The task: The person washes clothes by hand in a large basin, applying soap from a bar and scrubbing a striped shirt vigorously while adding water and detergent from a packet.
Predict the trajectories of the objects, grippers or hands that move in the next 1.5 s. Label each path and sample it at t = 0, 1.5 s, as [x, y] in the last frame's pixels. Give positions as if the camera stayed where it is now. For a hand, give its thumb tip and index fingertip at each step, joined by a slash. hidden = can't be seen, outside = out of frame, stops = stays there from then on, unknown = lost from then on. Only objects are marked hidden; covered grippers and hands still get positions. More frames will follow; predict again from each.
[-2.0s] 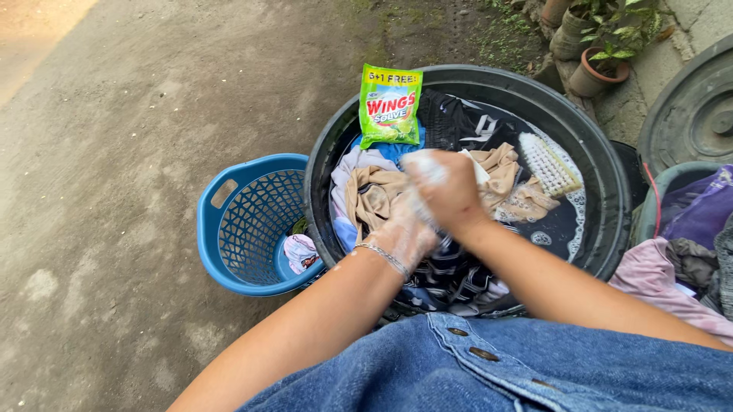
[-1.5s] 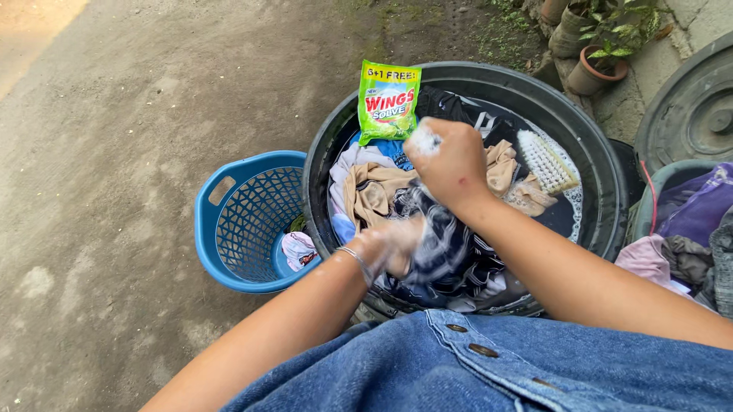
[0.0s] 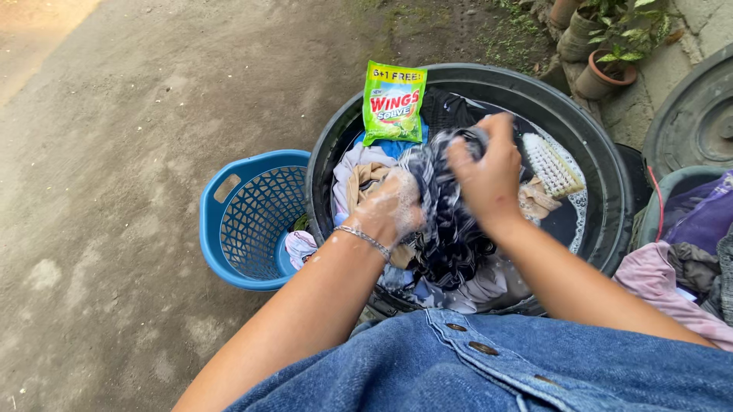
navy and white striped shirt: [441, 206] [407, 158]
left hand: [409, 148]/[433, 142] [329, 87]/[372, 84]
right hand: [447, 143]/[460, 136] [419, 231]/[433, 193]

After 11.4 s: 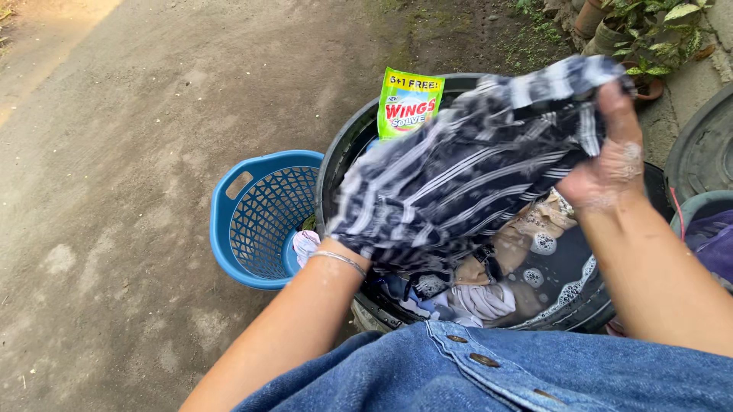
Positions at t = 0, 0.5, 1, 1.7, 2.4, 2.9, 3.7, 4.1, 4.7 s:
navy and white striped shirt: [464, 169] [430, 212] [433, 199] [406, 211] [430, 210] [438, 199] [405, 209] [408, 204] [441, 202]
right hand: [581, 89]/[552, 76] [429, 178]/[429, 176] [465, 168]/[466, 168] [410, 171]/[405, 168] [442, 135]/[440, 160] [458, 165]/[469, 172] [399, 183]/[406, 187] [404, 182]/[398, 186] [458, 119]/[442, 141]

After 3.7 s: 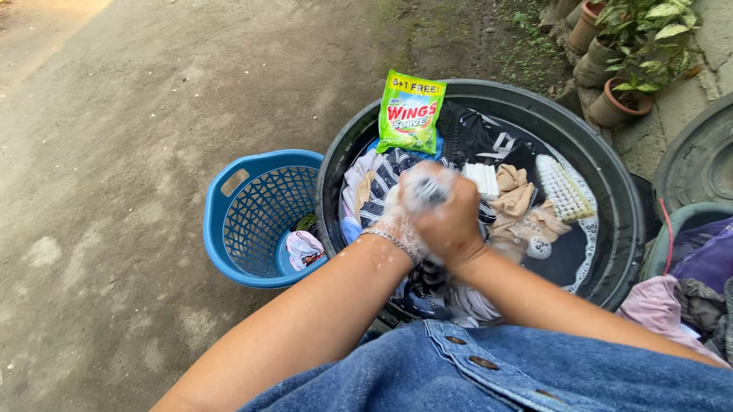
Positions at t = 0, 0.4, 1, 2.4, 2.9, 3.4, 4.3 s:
navy and white striped shirt: [410, 206] [413, 202] [447, 200] [435, 189] [431, 168] [414, 204] [420, 209]
left hand: [442, 170]/[449, 162] [451, 181]/[456, 170] [444, 115]/[463, 122] [384, 94]/[411, 94] [385, 138]/[404, 131] [400, 182]/[397, 177] [444, 178]/[457, 178]
right hand: [407, 179]/[414, 183] [412, 178]/[406, 182] [468, 121]/[450, 142] [458, 116]/[450, 114] [439, 137]/[429, 115] [383, 194]/[391, 196] [424, 168]/[424, 167]

